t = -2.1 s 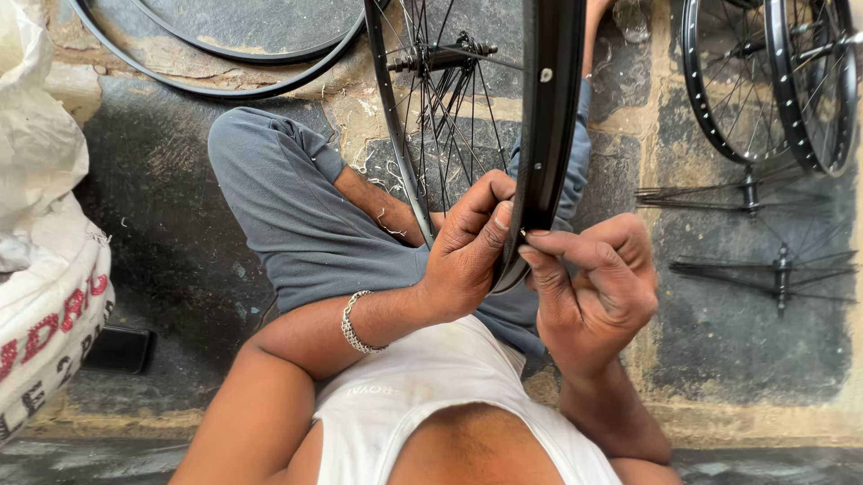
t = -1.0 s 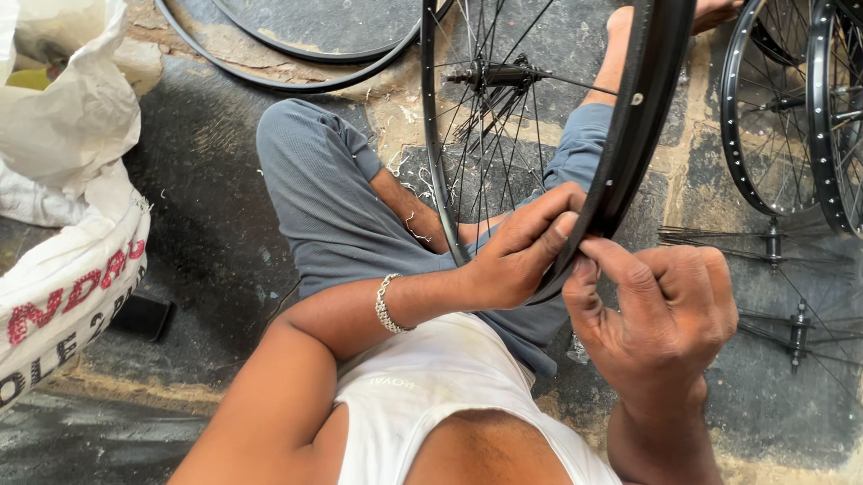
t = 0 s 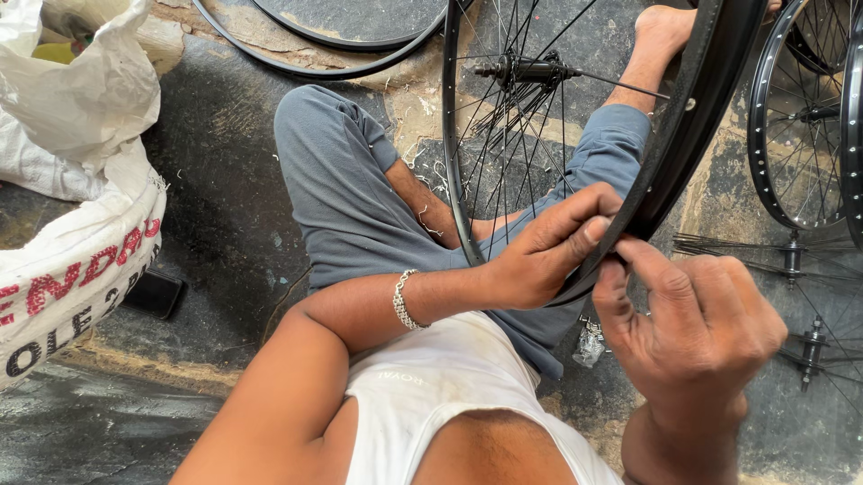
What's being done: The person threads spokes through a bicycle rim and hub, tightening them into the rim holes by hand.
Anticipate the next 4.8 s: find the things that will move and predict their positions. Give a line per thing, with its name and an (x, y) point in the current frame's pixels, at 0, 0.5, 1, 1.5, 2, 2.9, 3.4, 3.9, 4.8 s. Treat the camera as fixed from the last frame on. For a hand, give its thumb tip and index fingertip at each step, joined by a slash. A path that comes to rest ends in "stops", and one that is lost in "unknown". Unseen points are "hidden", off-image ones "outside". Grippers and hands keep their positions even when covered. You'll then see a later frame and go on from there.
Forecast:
black partly laced bicycle wheel: (546, 77) (548, 77) (561, 80) (570, 87) (554, 86) (584, 90) (592, 90) (633, 111) (654, 114)
small silver spoke nipple: hidden hidden hidden hidden hidden hidden (646, 270) (689, 284) (644, 298)
left hand: (602, 227)/(621, 233) (604, 226)/(621, 234) (613, 223)/(634, 223) (576, 211)/(613, 222) (577, 242)/(579, 196) (567, 280)/(568, 256) (577, 264)/(583, 269) (626, 246)/(631, 258) (624, 264)/(627, 267)
right hand: (611, 256)/(633, 248) (616, 253)/(640, 243) (626, 267)/(647, 265) (532, 341)/(526, 328) (599, 281)/(599, 264) (615, 287)/(611, 263) (643, 278)/(649, 255) (709, 300)/(697, 285) (651, 303)/(656, 302)

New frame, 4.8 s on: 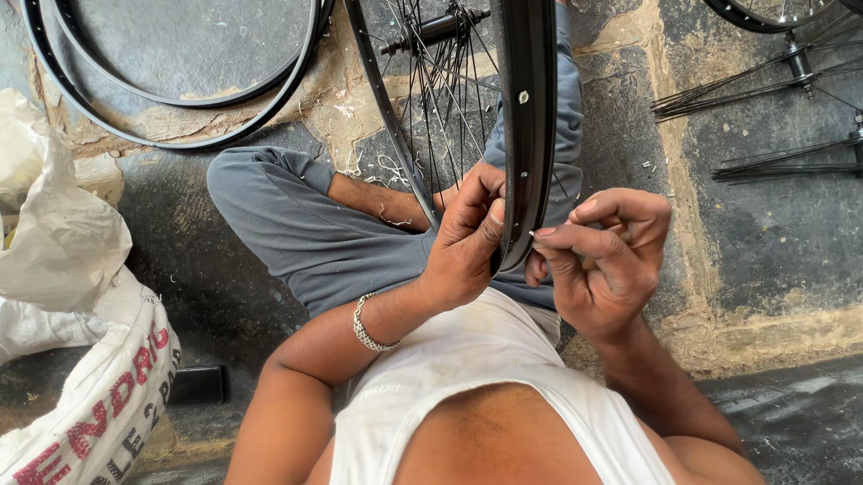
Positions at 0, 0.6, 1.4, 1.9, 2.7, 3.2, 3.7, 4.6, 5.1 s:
black partly laced bicycle wheel: (452, 40) (445, 42) (433, 43) (434, 47) (407, 51) (397, 49) (365, 62) (334, 73) (345, 66)
left hand: (501, 207)/(514, 205) (501, 206)/(517, 203) (504, 202)/(514, 198) (507, 221)/(522, 212) (495, 220)/(514, 216) (496, 217)/(515, 214) (464, 212)/(492, 208) (438, 221)/(476, 202) (449, 220)/(481, 207)
right hand: (541, 235)/(546, 232) (520, 235)/(533, 227) (512, 238)/(535, 224) (512, 232)/(513, 233) (499, 255)/(525, 227) (507, 240)/(529, 218) (481, 241)/(504, 223) (465, 228)/(491, 221) (468, 242)/(494, 222)

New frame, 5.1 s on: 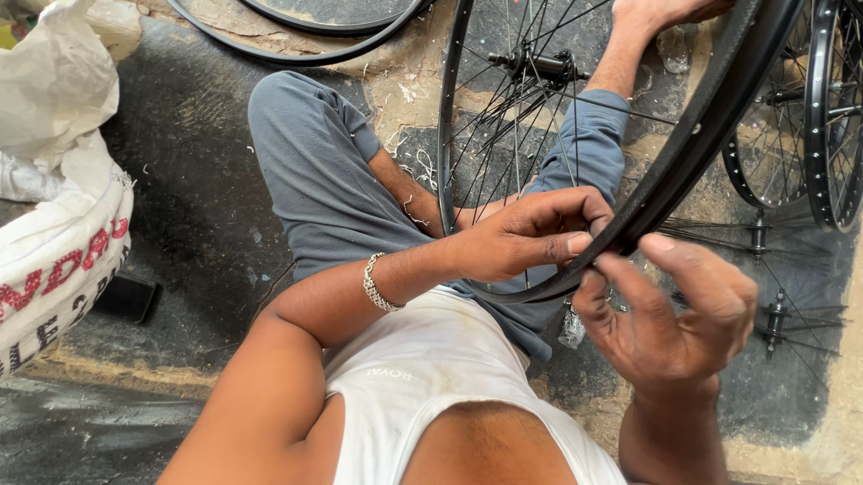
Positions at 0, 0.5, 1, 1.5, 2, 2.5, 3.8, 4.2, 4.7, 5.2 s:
black partly laced bicycle wheel: (556, 73) (563, 72) (560, 72) (563, 72) (562, 73) (565, 70) (557, 73) (559, 71) (570, 31) (632, 8)
left hand: (585, 244)/(599, 244) (580, 241)/(595, 241) (581, 241)/(597, 241) (583, 242)/(594, 243) (584, 244)/(594, 242) (583, 243)/(594, 241) (591, 251)/(608, 246) (599, 243)/(615, 239) unknown
right hand: (583, 269)/(613, 261) (582, 260)/(612, 258) (583, 261)/(616, 255) (583, 255)/(615, 254) (579, 257)/(610, 255) (590, 255)/(619, 257) (602, 257)/(631, 259) (608, 269)/(702, 229) (689, 210)/(759, 160) (672, 169)/(707, 117)

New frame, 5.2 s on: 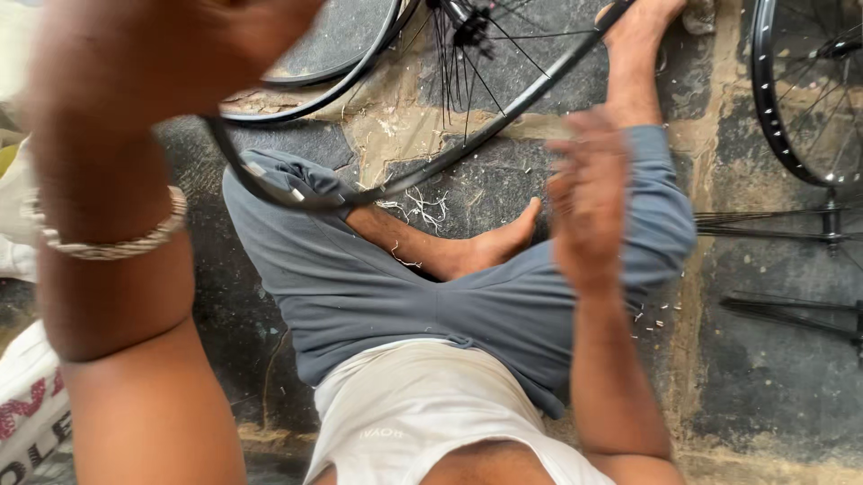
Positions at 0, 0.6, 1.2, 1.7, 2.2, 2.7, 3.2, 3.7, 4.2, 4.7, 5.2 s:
black partly laced bicycle wheel: (465, 27) (496, 73) (481, 50) (463, 51) (461, 47) (465, 39) (489, 44) (498, 48) (511, 51) (523, 53) (532, 46)
left hand: (317, 22)/(274, 35) (448, 93)/(434, 20) (364, 53)/(374, 56) (438, 156)/(437, 166) (444, 101)/(429, 99) (452, 70)/(448, 50) (463, 78)/(466, 63) (465, 81)/(466, 74) (470, 88)/(476, 84) (469, 89)/(477, 84) (470, 110)/(480, 92)
right hand: (564, 177)/(604, 111) (570, 228)/(650, 147) (619, 232)/(705, 144) (617, 213)/(694, 119) (608, 212)/(680, 113) (620, 212)/(698, 115) (621, 220)/(697, 132) (625, 221)/(706, 141) (631, 224)/(712, 150) (637, 221)/(717, 151) (654, 217)/(744, 173)

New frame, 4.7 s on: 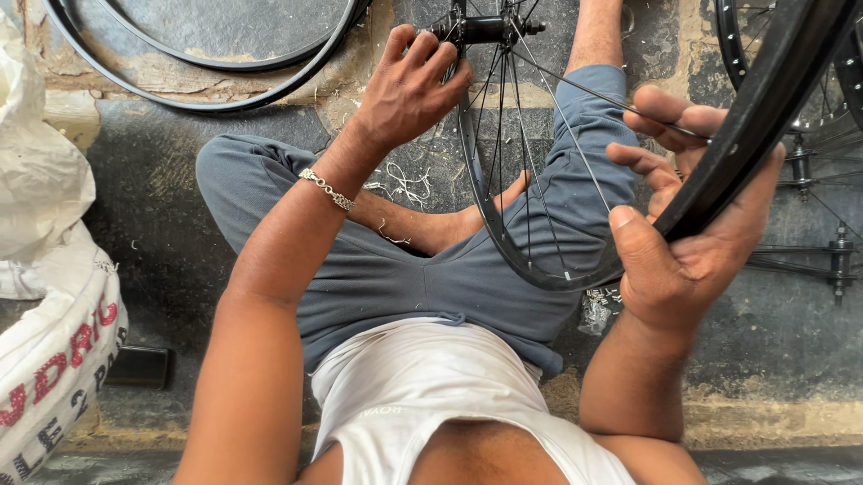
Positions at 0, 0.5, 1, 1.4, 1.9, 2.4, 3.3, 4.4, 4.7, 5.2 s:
black partly laced bicycle wheel: (496, 32) (491, 31) (486, 34) (479, 43) (496, 46) (535, 58) (516, 50) (507, 44) stops
left hand: (452, 72)/(459, 67) (454, 96)/(461, 76) (541, 162)/(549, 159) (542, 181)/(548, 176) (542, 189)/(544, 188) (469, 44)/(459, 54) (436, 52)/(433, 41) (440, 43)/(430, 37) (418, 64)/(410, 50) (440, 46)/(433, 31)
right hand: (621, 210)/(704, 130) (638, 206)/(733, 154) (550, 245)/(565, 238) (553, 246)/(578, 241) (559, 248)/(587, 250) (561, 247)/(593, 248) (569, 235)/(599, 232) (568, 230)/(601, 225) (566, 227)/(599, 224) (560, 217)/(595, 214)

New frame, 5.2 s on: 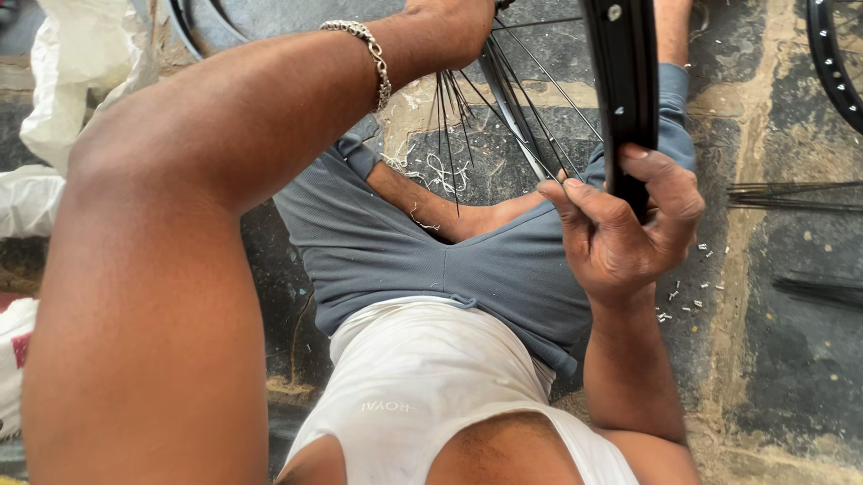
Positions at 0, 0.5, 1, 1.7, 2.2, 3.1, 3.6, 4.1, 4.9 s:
black partly laced bicycle wheel: (506, 24) (491, 18) (478, 14) (443, 24) (436, 34) (433, 10) (400, 5) (417, 2) (381, 8)
left hand: (462, 37)/(457, 23) (470, 51)/(454, 44) (480, 58)/(464, 51) (378, 48)/(349, 58) unknown
right hand: (536, 191)/(573, 189) (545, 183)/(580, 178) (548, 176)/(586, 170) (534, 169)/(571, 162) (507, 165)/(548, 155) (536, 162)/(572, 153) (559, 120)/(586, 128) (591, 115)/(623, 120) (507, 169)/(540, 173)

